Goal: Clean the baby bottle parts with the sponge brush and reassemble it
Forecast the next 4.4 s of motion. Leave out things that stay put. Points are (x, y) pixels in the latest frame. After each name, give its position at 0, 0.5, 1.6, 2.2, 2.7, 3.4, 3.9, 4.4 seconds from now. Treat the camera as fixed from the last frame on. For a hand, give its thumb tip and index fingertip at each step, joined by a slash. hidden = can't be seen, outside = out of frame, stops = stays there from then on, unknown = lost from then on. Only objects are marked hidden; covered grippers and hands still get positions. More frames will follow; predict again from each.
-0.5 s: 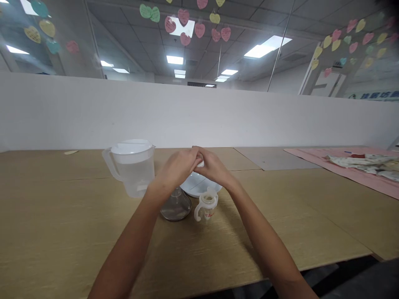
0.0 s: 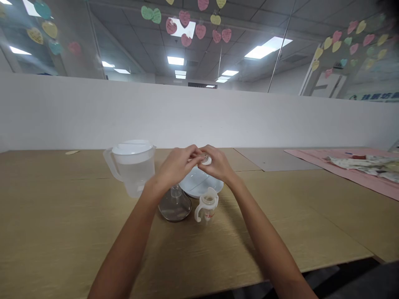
white screw collar ring: (206, 159) (213, 194) (208, 199) stops
left hand: (204, 158)/(203, 157) (217, 204)/(219, 190) (201, 207)/(205, 196) (202, 208)/(212, 198) unknown
right hand: (199, 162)/(196, 153) (212, 163)/(222, 171) (214, 188)/(202, 198) (209, 190)/(203, 188) (203, 193)/(203, 184) (207, 194)/(204, 188) stops

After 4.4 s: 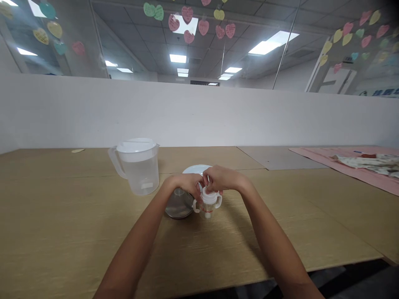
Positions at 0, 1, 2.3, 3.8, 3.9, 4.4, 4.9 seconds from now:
clear dome bottle cap: (178, 196) (206, 171) (211, 187) (213, 188) (214, 188) (216, 179) hidden
left hand: (201, 206)/(208, 195) (201, 177)/(203, 165) (217, 213)/(206, 180) (212, 211)/(205, 191) (212, 211)/(206, 191) (213, 212)/(206, 190) (214, 213)/(209, 190)
right hand: (209, 192)/(209, 188) (212, 183)/(205, 163) (217, 198)/(204, 175) (207, 190)/(210, 181) (208, 190)/(212, 179) (219, 183)/(214, 172) (217, 178)/(212, 185)

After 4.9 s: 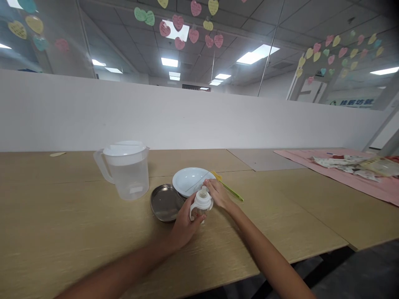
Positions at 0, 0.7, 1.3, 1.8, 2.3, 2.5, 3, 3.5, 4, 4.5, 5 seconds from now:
white screw collar ring: (203, 199) (201, 200) (202, 198) (203, 199) (204, 200) (210, 188) (230, 171) (223, 177) (217, 182) stops
silicone nipple with weighted straw: (203, 192) (204, 193) (203, 193) (203, 193) (206, 197) (216, 187) (231, 171) (225, 177) (218, 182) (213, 186) (209, 181)
left hand: (204, 215)/(199, 193) (204, 214)/(199, 193) (205, 215)/(197, 186) (206, 216)/(199, 192) (207, 216)/(201, 195) (205, 217)/(199, 195) (212, 173)/(211, 177) (201, 180)/(202, 177) (213, 182)/(218, 184) (212, 182)/(219, 180) (215, 187)/(218, 174)
right hand: (207, 180)/(202, 188) (201, 199)/(202, 197) (196, 209)/(196, 194) (210, 210)/(198, 179) (210, 214)/(196, 194) (213, 200)/(204, 182) (235, 176)/(220, 164) unknown

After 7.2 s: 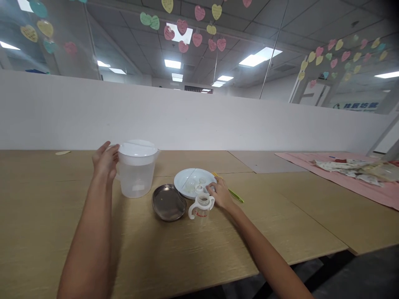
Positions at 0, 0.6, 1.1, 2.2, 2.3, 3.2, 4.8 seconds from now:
translucent pitcher with white lid: (144, 166) (157, 164) (157, 163) (156, 163) (156, 163) (179, 171) (144, 164)
right hand: (207, 187)/(208, 188) (210, 184)/(208, 186) (210, 192)/(210, 202) stops

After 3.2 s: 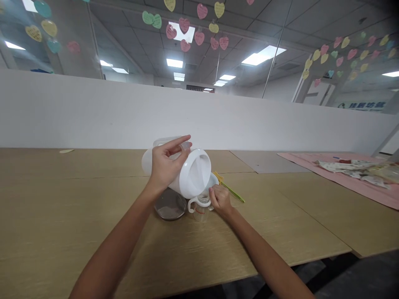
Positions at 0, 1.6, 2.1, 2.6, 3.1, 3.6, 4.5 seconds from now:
translucent pitcher with white lid: (181, 170) (146, 162) (142, 166) (136, 171) stops
yellow sponge brush with green handle: (228, 187) (228, 187) (228, 187) (228, 187) (223, 181) (221, 175) (212, 171)
left hand: (193, 148)/(190, 137) (128, 135)/(120, 132) unknown
right hand: (211, 190)/(213, 201) (210, 189)/(213, 200) (210, 189)/(212, 200) (225, 179)/(224, 180) (230, 190)/(227, 189) (225, 185)/(223, 183) (220, 183)/(216, 181)

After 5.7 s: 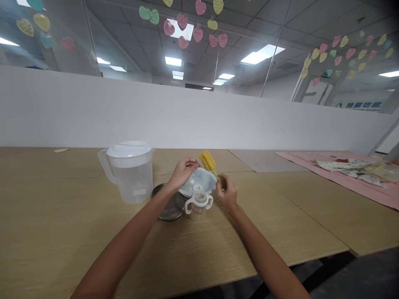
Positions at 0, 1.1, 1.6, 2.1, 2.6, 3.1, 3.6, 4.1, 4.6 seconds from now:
silicone nipple with weighted straw: (197, 163) (196, 157) (165, 185) (170, 200) stops
clear dome bottle cap: hidden hidden hidden hidden (192, 180) (196, 169) stops
yellow sponge brush with green handle: (213, 170) (209, 181) (210, 178) (211, 172) (210, 173) (209, 177) stops
left hand: (200, 165)/(199, 165) (195, 158)/(197, 160) (170, 184)/(168, 186) (184, 178)/(184, 176) (192, 186)/(195, 184) (194, 169)/(198, 164) (200, 175)/(204, 163) (199, 180)/(205, 167) (198, 178)/(205, 164)
right hand: (219, 182)/(218, 177) (218, 189)/(213, 185) (219, 188)/(214, 183) (218, 183)/(215, 178) (220, 181)/(216, 176) (214, 183)/(214, 180) stops

